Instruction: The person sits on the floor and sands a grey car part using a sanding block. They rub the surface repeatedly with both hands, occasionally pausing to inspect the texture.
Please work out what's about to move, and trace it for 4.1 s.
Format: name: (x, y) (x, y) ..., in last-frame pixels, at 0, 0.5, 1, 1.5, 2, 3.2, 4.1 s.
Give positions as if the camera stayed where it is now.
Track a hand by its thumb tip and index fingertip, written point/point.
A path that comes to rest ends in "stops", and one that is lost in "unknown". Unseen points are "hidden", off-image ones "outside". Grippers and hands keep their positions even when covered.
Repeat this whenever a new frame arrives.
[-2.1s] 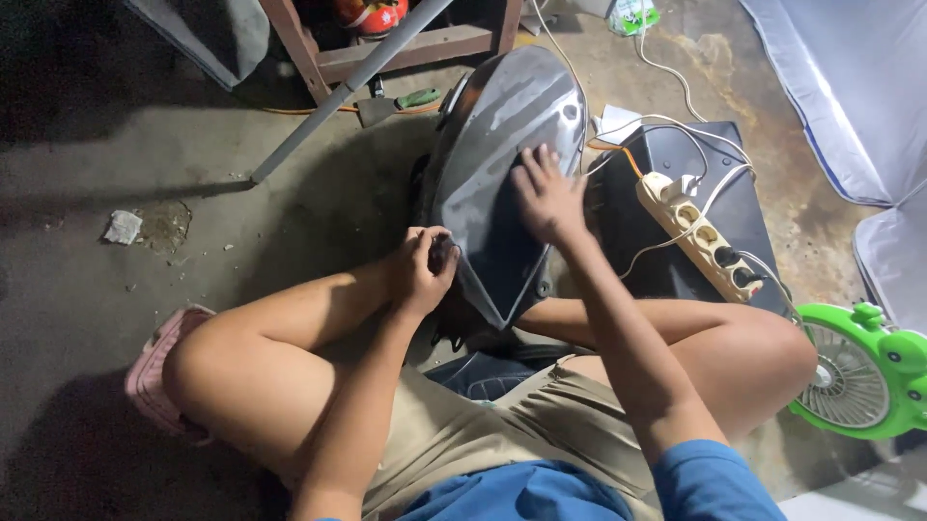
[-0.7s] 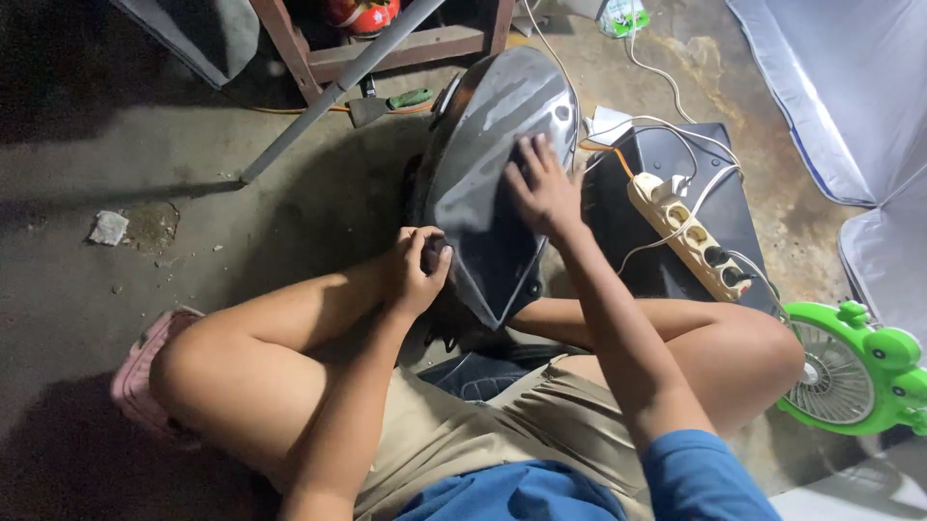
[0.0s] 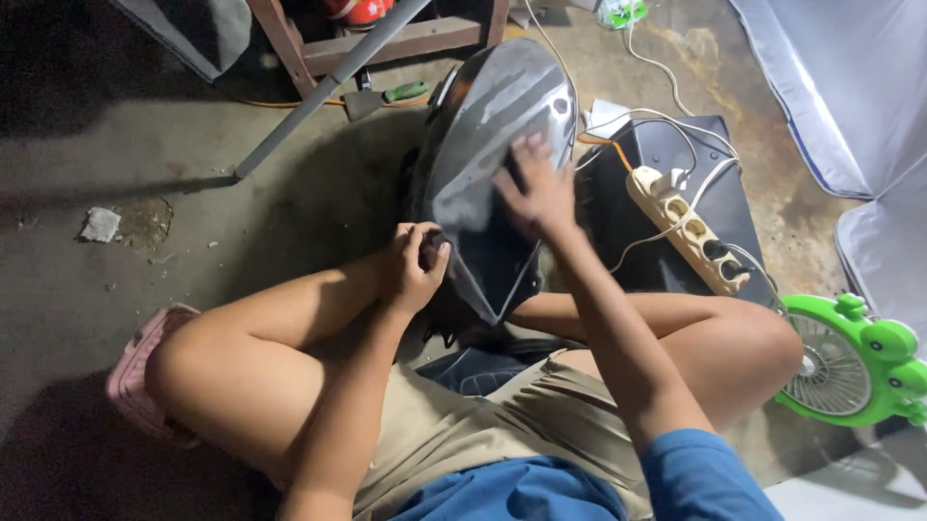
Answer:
grey metal fuel tank: (494, 171) (490, 170) (489, 171) (493, 173) (491, 167) (510, 158) (480, 174)
dark piece of sandpaper: (520, 165) (506, 180) (482, 202) (535, 159) (495, 192) (498, 233) (495, 214)
left hand: (446, 245)/(439, 232) (444, 244)/(435, 232) (441, 245)/(431, 233) (443, 250)/(435, 236) (446, 247)/(436, 231) (539, 301)/(521, 229) (552, 275)/(516, 213)
right hand: (487, 188)/(504, 149) (476, 199)/(501, 154) (463, 229)/(477, 178) (502, 172)/(523, 138) (472, 213)/(493, 167) (594, 199)/(569, 198) (531, 201)/(528, 207)

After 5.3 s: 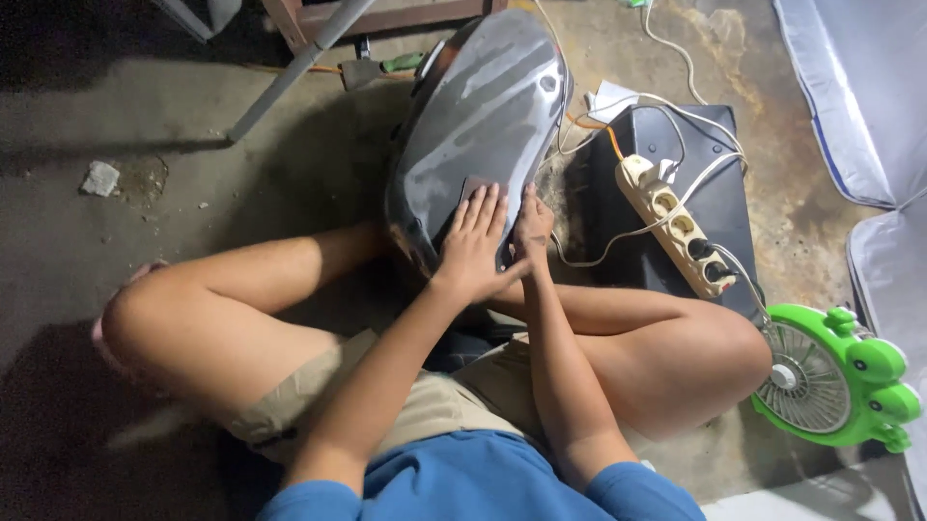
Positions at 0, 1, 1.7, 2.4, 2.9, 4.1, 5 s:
dark piece of sandpaper: (478, 198) (469, 228) (477, 202) (483, 207) (476, 218) (436, 226) (434, 232)
left hand: (528, 273)/(504, 202) (515, 294)/(496, 227) (528, 266)/(502, 202) (534, 275)/(509, 208) (527, 285)/(503, 220) (495, 277)/(460, 214) (494, 285)/(457, 222)

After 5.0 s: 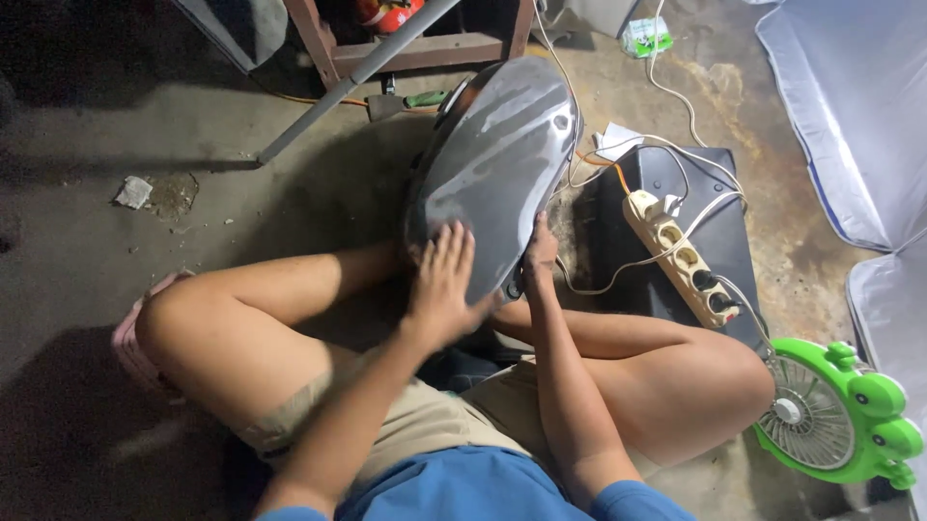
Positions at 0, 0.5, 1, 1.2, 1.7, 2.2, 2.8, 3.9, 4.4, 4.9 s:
dark piece of sandpaper: (448, 242) (461, 205) (445, 193) (449, 228) (457, 205) (457, 208) (454, 250) (459, 274) (455, 263) (449, 233)
left hand: (504, 295)/(469, 233) (518, 253)/(482, 197) (501, 239)/(465, 188) (507, 281)/(472, 219) (514, 250)/(478, 194) (511, 258)/(477, 202) (508, 302)/(475, 239) (510, 328)/(477, 264) (509, 315)/(477, 251) (499, 285)/(468, 226)

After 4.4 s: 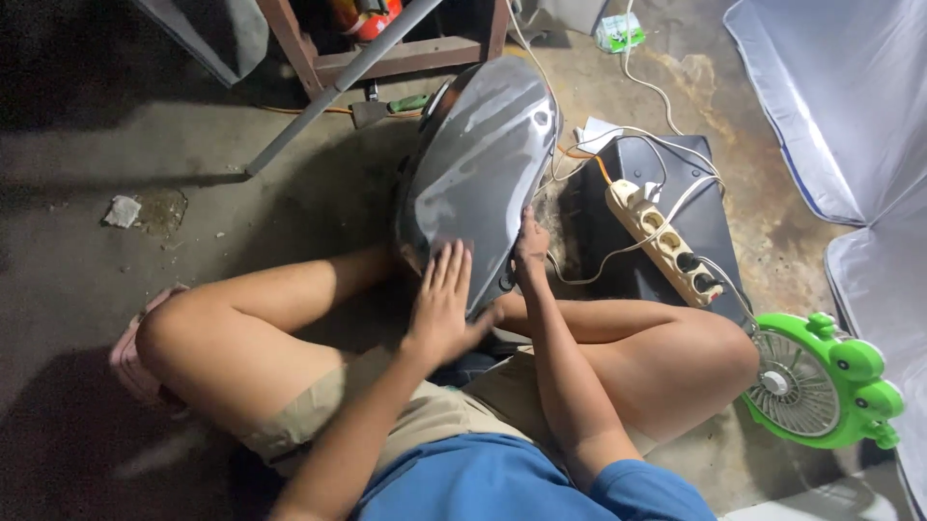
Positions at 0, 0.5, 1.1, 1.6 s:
dark piece of sandpaper: (448, 260) (440, 232) (444, 236) (446, 213)
left hand: (503, 307)/(468, 247) (492, 279)/(458, 224) (499, 282)/(464, 226) (499, 260)/(465, 205)

